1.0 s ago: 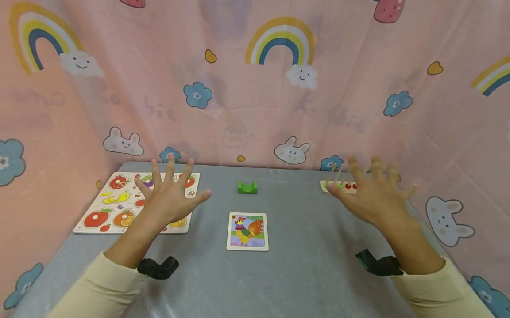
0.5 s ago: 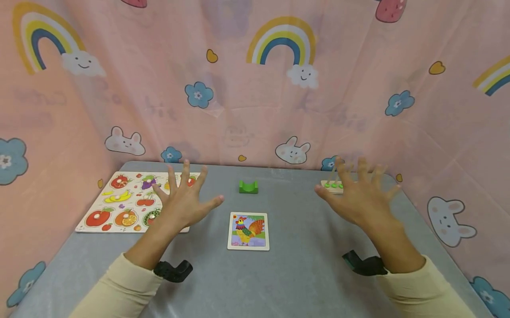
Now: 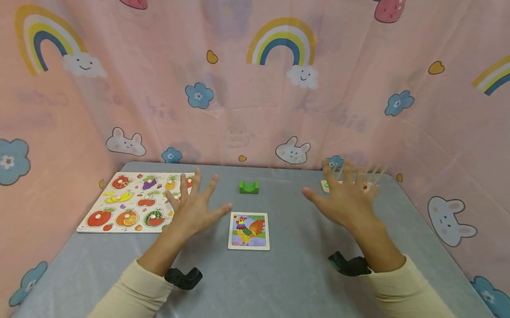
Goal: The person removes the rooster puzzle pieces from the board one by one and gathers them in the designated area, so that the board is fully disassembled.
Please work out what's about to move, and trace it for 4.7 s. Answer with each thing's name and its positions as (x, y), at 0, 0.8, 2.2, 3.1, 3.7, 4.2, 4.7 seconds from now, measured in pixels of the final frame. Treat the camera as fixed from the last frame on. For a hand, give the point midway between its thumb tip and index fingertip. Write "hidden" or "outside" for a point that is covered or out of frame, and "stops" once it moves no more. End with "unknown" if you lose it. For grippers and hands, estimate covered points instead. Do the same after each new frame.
left hand: (232, 189) (249, 209) (255, 236) stops
right hand: (321, 173) (304, 178) (274, 189) (250, 201) (244, 214) (245, 218) (249, 217)

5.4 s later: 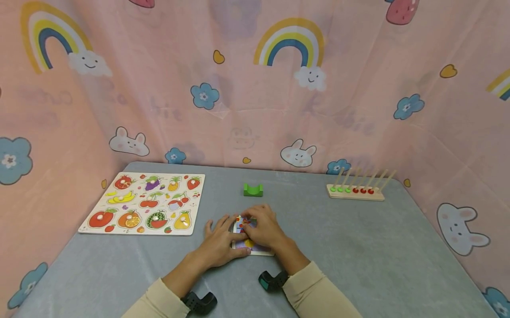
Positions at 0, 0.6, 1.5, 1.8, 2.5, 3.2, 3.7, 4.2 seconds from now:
rooster head puzzle piece: (242, 222) (247, 214) (285, 206) (297, 205) (305, 212) stops
right hand: (250, 220) (256, 212) (292, 204) (304, 202) (311, 210) (315, 212) (315, 202) (307, 193)

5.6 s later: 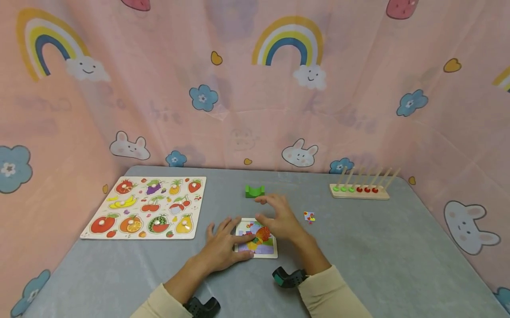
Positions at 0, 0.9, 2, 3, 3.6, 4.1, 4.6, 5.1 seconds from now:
blue sky puzzle piece: (257, 227) (256, 227) (256, 226) (290, 209) (317, 208) (327, 213) (328, 217) (329, 219)
right hand: (263, 208) (259, 225) (262, 224) (299, 207) (326, 206) (337, 209) (337, 214) (338, 204)

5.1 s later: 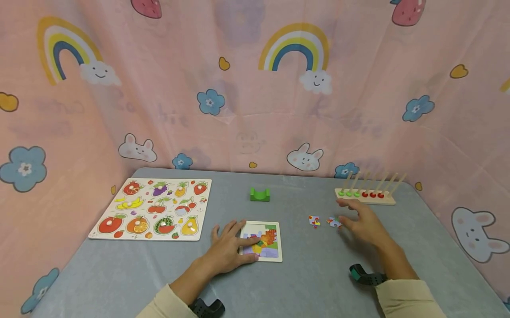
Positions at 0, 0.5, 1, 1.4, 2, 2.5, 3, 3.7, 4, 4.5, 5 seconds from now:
green and orange tail puzzle piece: (271, 231) (271, 231) (271, 231) (271, 231) (271, 231) (271, 231) (271, 229) (271, 230) (273, 230) (281, 221) (303, 212)
right hand: (343, 208) (328, 198) (302, 201) (287, 204) (276, 216) (273, 226) (274, 230) (275, 229) (278, 229) (287, 218) (310, 211)

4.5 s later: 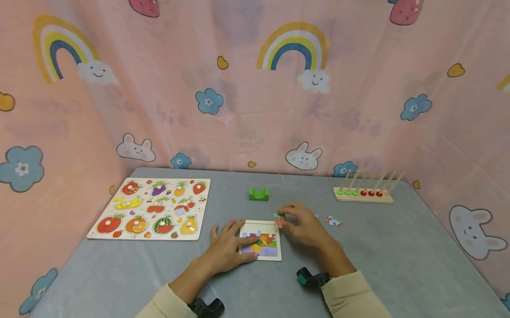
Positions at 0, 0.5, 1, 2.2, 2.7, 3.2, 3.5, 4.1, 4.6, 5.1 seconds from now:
green and orange tail puzzle piece: (280, 220) (302, 211) (327, 210) (356, 222) stops
right hand: (286, 218) (309, 210) (333, 207) (361, 218) (356, 209) (320, 206) (299, 208) (266, 221) (259, 232) (260, 236)

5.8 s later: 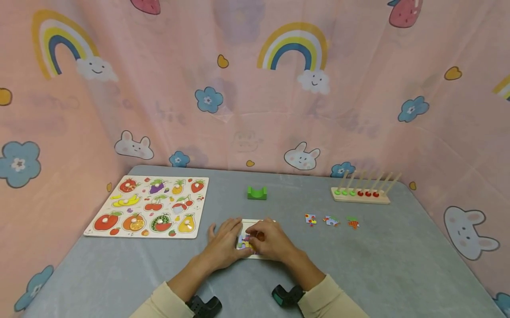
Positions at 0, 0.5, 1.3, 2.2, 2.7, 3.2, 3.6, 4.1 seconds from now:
rooster neck puzzle piece: (247, 238) (248, 238) (254, 231) (301, 223) (313, 229) (313, 238) stops
right hand: (256, 235) (253, 241) (259, 234) (308, 222) (320, 231) (320, 236) (323, 226) (301, 215)

